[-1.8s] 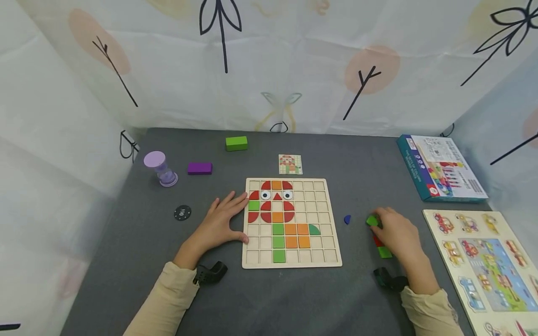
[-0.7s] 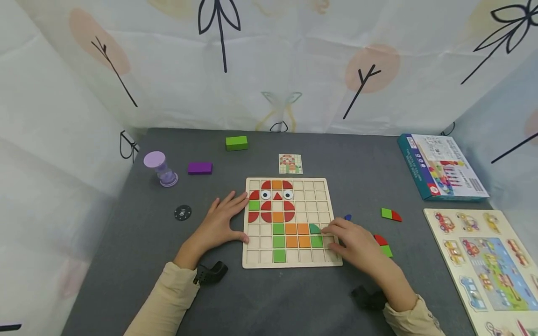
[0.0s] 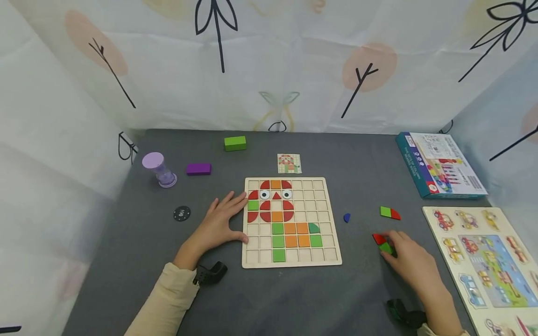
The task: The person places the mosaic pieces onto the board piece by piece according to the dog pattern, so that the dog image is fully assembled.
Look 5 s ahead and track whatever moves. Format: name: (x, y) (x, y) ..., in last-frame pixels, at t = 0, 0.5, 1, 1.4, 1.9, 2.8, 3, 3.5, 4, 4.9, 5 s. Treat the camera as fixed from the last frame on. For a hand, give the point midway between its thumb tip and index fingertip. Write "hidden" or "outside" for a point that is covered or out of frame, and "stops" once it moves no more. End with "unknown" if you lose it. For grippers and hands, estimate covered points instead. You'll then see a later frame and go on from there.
green square tile: (385, 249) (340, 251) (319, 256) stops
red quarter-circle tile: (395, 215) (395, 215) (395, 215) (395, 215) (395, 215) (394, 214) (395, 214) (337, 194) (298, 194) stops
right hand: (377, 248) (333, 253) (310, 260) (309, 258) (320, 249) (387, 216) (387, 215) (329, 197) (291, 195) (335, 197) (352, 201)

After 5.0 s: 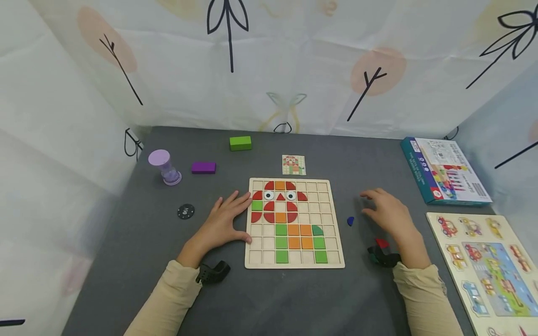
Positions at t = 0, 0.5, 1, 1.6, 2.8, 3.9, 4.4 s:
green square tile: (389, 218) (388, 219) (339, 206) (303, 206) stops
red quarter-circle tile: (382, 243) (382, 243) (382, 243) (382, 243) (382, 242) (343, 228) (351, 229)
right hand: (357, 205) (383, 220) (333, 208) (298, 209) (375, 244) (338, 230) (347, 233)

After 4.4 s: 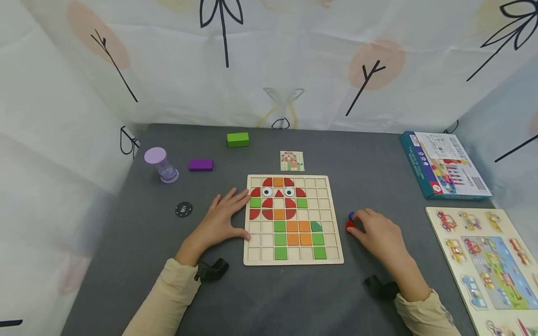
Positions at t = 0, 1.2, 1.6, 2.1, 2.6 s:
red quarter-circle tile: (350, 225) (305, 215) stops
right hand: (346, 229) (303, 218) (303, 215) (351, 215) (347, 215)

